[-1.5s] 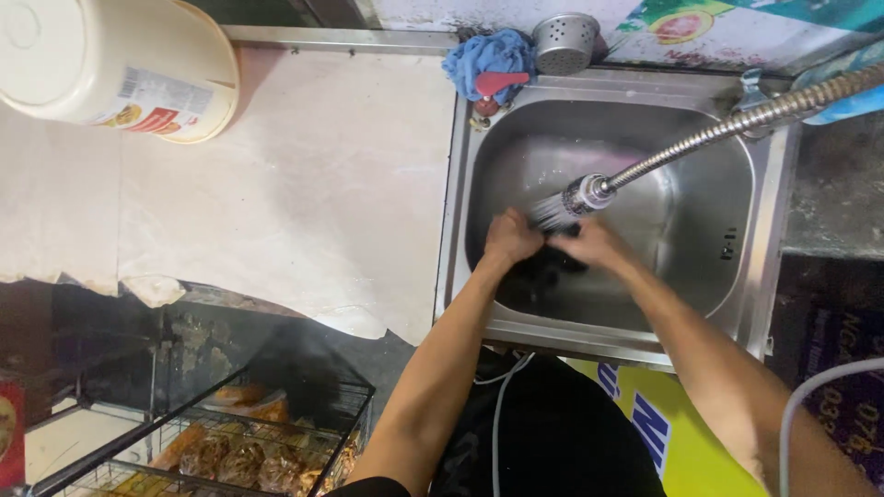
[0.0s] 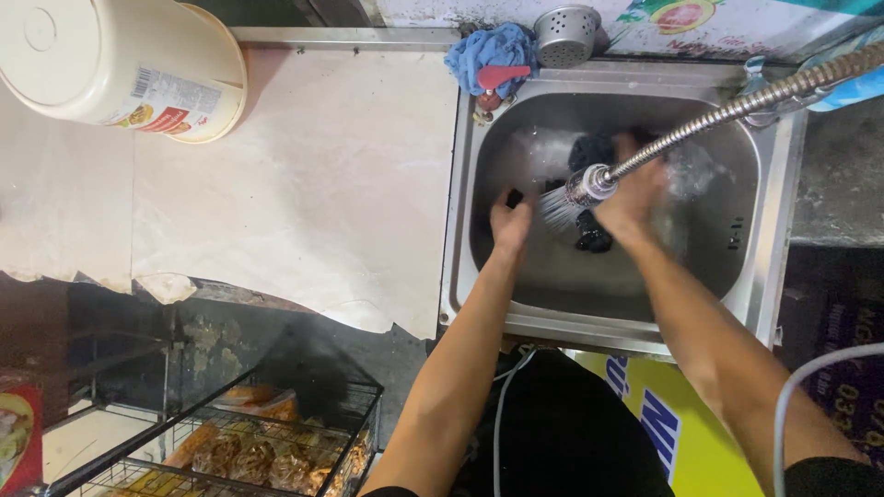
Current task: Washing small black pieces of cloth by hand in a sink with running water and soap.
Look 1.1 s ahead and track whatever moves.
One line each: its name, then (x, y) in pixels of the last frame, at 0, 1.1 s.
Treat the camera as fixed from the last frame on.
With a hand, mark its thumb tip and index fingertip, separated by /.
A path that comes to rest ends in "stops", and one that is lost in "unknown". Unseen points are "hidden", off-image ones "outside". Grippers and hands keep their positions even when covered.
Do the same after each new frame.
small wet black cloth: (514, 202) (532, 230)
left hand: (529, 192)/(520, 180) (541, 201)/(550, 191)
right hand: (596, 188)/(625, 148) (613, 184)/(609, 175)

